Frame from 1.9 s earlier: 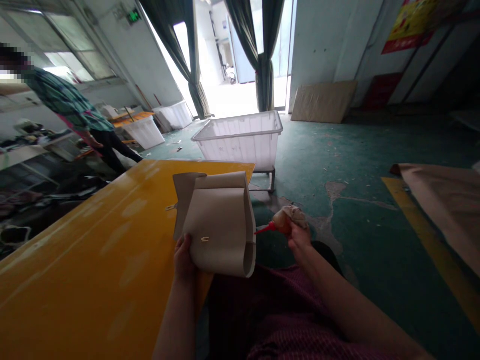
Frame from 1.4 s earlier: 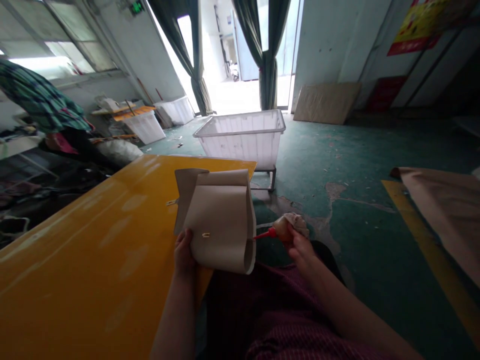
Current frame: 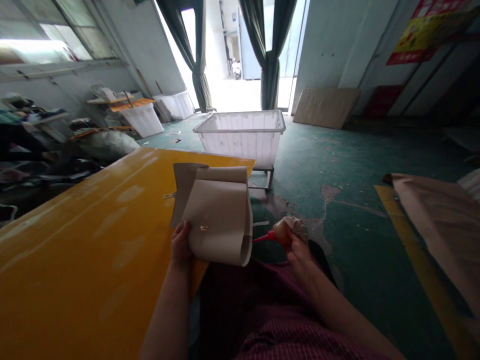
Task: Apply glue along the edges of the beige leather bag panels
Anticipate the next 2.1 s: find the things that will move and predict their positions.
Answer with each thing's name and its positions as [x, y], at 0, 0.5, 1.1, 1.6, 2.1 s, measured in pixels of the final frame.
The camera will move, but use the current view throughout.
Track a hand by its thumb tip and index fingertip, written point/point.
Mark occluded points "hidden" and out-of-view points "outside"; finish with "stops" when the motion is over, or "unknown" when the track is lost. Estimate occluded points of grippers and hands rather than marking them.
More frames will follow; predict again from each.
glue bottle with red nozzle: [284, 231] [282, 230] [285, 214] [279, 207] [277, 205]
right hand: [286, 227]/[292, 227] [284, 227]/[292, 227] [286, 210]/[292, 210] [280, 203]/[286, 204] [277, 200]/[282, 201]

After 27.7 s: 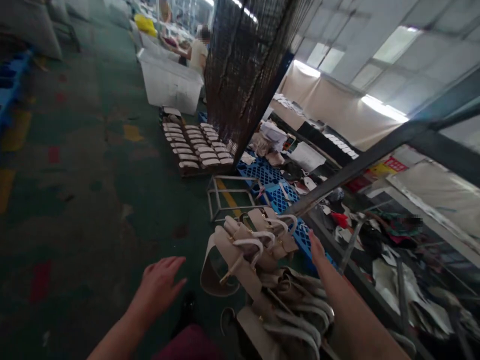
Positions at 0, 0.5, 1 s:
bunch of beige handbags: [264, 235] [267, 225] [276, 232]
left hand: [179, 276]/[186, 261] [257, 243]/[270, 230] [264, 240]/[277, 239]

